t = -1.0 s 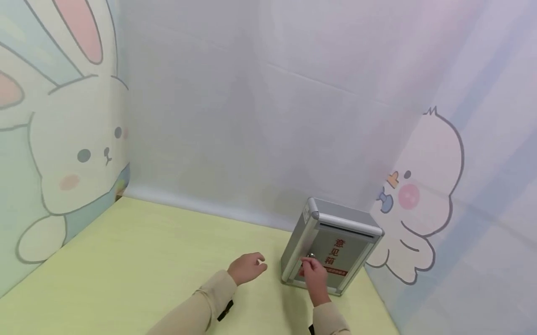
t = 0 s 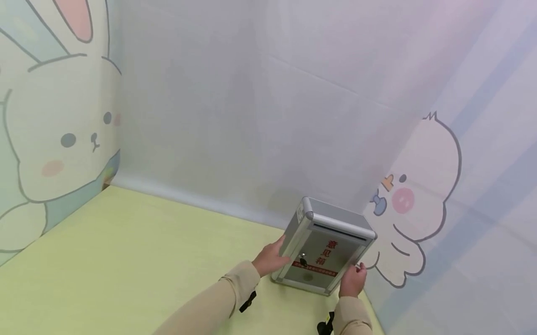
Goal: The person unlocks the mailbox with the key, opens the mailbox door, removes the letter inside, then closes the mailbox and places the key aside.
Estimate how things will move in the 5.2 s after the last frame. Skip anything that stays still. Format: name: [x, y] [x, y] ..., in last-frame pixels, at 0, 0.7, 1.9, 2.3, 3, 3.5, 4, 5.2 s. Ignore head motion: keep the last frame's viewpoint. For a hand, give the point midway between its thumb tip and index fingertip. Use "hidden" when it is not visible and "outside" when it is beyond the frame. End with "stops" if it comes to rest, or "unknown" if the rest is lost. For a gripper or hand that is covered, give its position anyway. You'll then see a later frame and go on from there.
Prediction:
silver metal mailbox: [323, 248] [323, 247] [310, 242] [287, 233] [252, 228] [246, 236] stops
black-headed keys: [303, 262] [303, 262] [303, 262] [303, 262] [303, 262] [303, 262] [303, 262] [199, 256]
left hand: [288, 249] [296, 251] [284, 246] [257, 233] [217, 229] [203, 239] [194, 240] [195, 239]
right hand: [362, 269] [356, 266] [344, 263] [317, 251] [282, 249] [274, 262] [272, 266] [203, 266]

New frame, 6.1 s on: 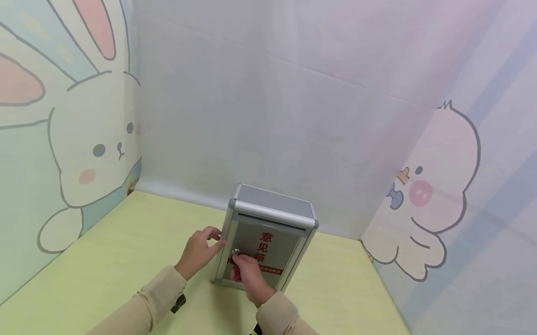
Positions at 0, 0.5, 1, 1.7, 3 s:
black-headed keys: [233, 258] [234, 259] [237, 257] [236, 257] [230, 271]
right hand: [230, 265] [235, 265] [234, 266] [230, 268] [233, 291]

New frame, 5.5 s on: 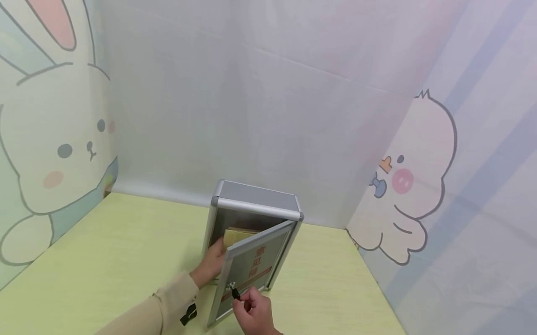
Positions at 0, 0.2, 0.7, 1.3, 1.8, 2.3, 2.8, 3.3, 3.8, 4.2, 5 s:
stack of yellow envelopes: [235, 246] [231, 248] [225, 250] [222, 254] [219, 258] [214, 262] [204, 268] [190, 273] [182, 279] [178, 277] [171, 282]
left hand: [235, 245] [228, 244] [222, 245] [216, 248] [211, 250] [203, 252] [189, 256] [170, 260] [161, 266] [156, 263] [147, 259]

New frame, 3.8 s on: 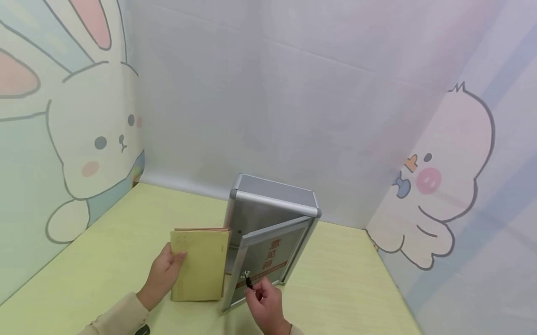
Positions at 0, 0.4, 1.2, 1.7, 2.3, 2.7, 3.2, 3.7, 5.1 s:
stack of yellow envelopes: [199, 265] [196, 265] [190, 270] [185, 277] [184, 282] [183, 283] [184, 284] [186, 296] [186, 296]
left hand: [181, 252] [176, 249] [169, 245] [166, 248] [165, 258] [162, 260] [162, 262] [151, 274] [185, 233]

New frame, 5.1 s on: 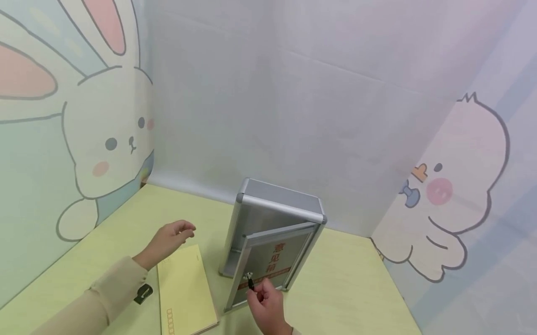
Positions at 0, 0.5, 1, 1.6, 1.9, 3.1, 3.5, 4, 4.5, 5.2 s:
black-headed keys: [251, 283] [250, 282] [249, 282] [248, 279] [248, 277] [246, 273] [246, 271] [244, 268] [242, 259] [244, 251]
left hand: [190, 234] [218, 235] [225, 237] [226, 235] [226, 234] [226, 234] [226, 234] [226, 236] [226, 236] [230, 237]
right hand: [251, 300] [250, 300] [249, 300] [246, 296] [246, 293] [243, 289] [243, 287] [241, 283] [238, 272] [237, 264]

